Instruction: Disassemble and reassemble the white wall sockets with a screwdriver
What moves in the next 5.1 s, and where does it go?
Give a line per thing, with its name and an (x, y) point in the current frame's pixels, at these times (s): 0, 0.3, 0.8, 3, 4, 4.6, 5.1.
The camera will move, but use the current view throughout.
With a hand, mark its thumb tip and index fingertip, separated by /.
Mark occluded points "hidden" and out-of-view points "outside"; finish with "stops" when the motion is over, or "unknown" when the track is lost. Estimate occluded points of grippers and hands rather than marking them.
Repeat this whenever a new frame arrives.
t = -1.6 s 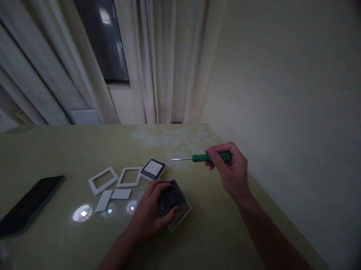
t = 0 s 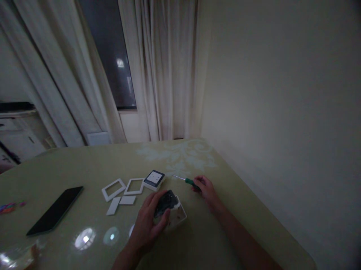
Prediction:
green-handled screwdriver: (189, 181) (185, 185) (180, 187) stops
black switch module: (166, 203) (165, 188) (168, 192) (176, 191) (174, 212) (135, 205) (126, 190)
white open mounting box: (175, 214) (171, 211) (171, 211) (171, 211) (170, 218) (134, 212) (127, 196)
white wall socket with dark rim: (154, 179) (154, 179) (154, 179) (154, 179) (154, 179) (154, 179) (155, 188)
left hand: (168, 209)/(168, 192) (159, 188)/(166, 182) (157, 187)/(169, 184) (119, 170)/(117, 169) (175, 229)/(175, 196) (136, 213)/(135, 190) (132, 197)/(124, 181)
right hand: (193, 177)/(192, 177) (189, 191)/(187, 186) (175, 201)/(174, 180) (176, 201)/(179, 184) (175, 224)/(167, 202) (164, 202)/(164, 185) (153, 202)/(155, 183)

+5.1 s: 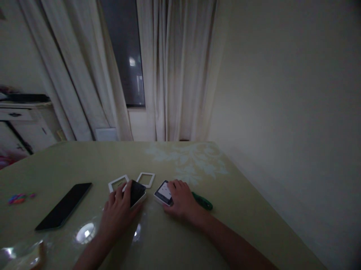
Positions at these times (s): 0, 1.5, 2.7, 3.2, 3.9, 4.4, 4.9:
green-handled screwdriver: (199, 200) (188, 185) (186, 190) (184, 191) (187, 195) (191, 188) (170, 185)
white wall socket with dark rim: (165, 193) (167, 200) (162, 195) (162, 194) (162, 194) (170, 202) (178, 226)
left hand: (140, 200)/(132, 182) (165, 211)/(164, 191) (161, 208)/(164, 191) (160, 207)/(162, 189) (158, 207)/(162, 189) (171, 213)/(165, 192) (183, 234)/(179, 218)
right hand: (163, 208)/(165, 187) (199, 200)/(193, 197) (196, 207)/(191, 204) (193, 209)/(188, 205) (187, 205)/(191, 211) (196, 195)/(198, 188) (161, 197)/(166, 195)

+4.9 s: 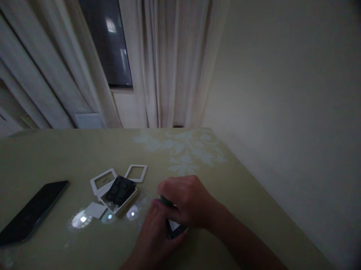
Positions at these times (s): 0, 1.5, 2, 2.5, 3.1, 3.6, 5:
green-handled screwdriver: (166, 201) (172, 197) (171, 192) (168, 197) (165, 201) (166, 198) (167, 196)
white wall socket with dark rim: (175, 224) hidden (177, 219) (174, 221) (170, 220) hidden (173, 215)
right hand: (153, 203)/(160, 197) (158, 205)/(163, 198) (160, 200)/(160, 189) (160, 199)/(163, 198) (151, 213)/(155, 201) (148, 208)/(157, 196) (159, 202)/(156, 192)

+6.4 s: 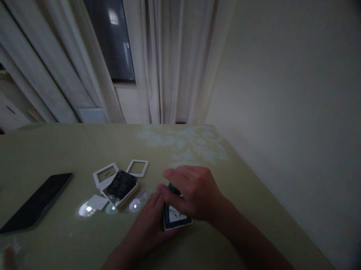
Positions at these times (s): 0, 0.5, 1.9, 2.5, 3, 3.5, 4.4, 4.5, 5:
green-handled screwdriver: (173, 188) (190, 184) hidden (187, 183) (187, 189) (190, 191) (190, 185) (189, 184) (186, 194)
white wall socket with dark rim: (177, 213) (175, 208) (169, 214) (175, 209) (175, 208) (175, 207) (176, 206) (175, 208) (171, 211)
left hand: (178, 224)/(176, 203) (172, 223)/(171, 194) (175, 223)/(175, 205) (173, 224)/(172, 196) stops
right hand: (162, 185)/(165, 182) (184, 169)/(189, 176) (170, 196)/(177, 201) (178, 180)/(184, 184) (180, 195)/(182, 196) (186, 196)/(187, 188) (182, 176)/(191, 175) (180, 179)/(186, 179) (179, 197)/(176, 191)

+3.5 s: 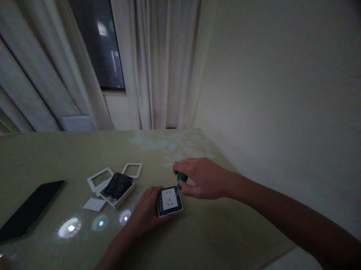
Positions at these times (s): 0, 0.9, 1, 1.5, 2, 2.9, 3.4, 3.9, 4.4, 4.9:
green-handled screwdriver: (181, 180) (181, 176) (180, 175) (177, 182) (181, 174) (182, 177) (180, 175) (178, 174) (178, 172) (172, 172)
left hand: (169, 213)/(166, 191) (168, 215)/(166, 189) (168, 213)/(165, 190) (166, 216)/(165, 191) (166, 216)/(165, 191) (179, 189)/(179, 196) (180, 188)/(175, 193) (180, 189)/(175, 188) (174, 190)/(170, 189) (164, 217)/(165, 187)
right hand: (178, 184)/(178, 178) (174, 169)/(181, 169) (172, 171)/(178, 172) (172, 185)/(169, 180) (175, 173)/(173, 173) (174, 179)/(169, 171) (171, 179)/(168, 168) (170, 180)/(166, 168) (170, 176)/(165, 164) (166, 176)/(161, 164)

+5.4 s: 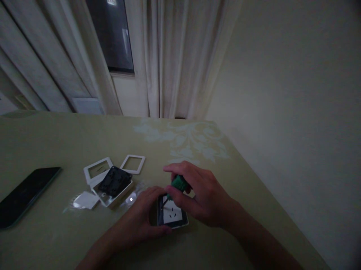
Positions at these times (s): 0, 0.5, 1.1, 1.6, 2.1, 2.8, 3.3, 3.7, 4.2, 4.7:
green-handled screwdriver: (177, 187) (171, 191) (171, 192) (165, 188) (162, 187) (201, 176) (190, 183) (188, 187) (183, 187) (183, 187)
left hand: (169, 227)/(171, 195) (170, 217)/(172, 195) (159, 199)/(166, 201) (158, 201)/(162, 205) (163, 202)/(161, 206) (169, 220)/(172, 192) (164, 227)/(173, 192) (169, 235)/(178, 198) (170, 226)/(173, 193) (171, 226)/(176, 191)
right hand: (167, 192)/(162, 173) (168, 198)/(154, 177) (155, 200)/(154, 169) (152, 199)/(151, 170) (151, 199)/(151, 170) (202, 170)/(215, 159) (196, 185)/(203, 188) (194, 187)/(195, 187) (184, 202)/(180, 187) (184, 204)/(181, 185)

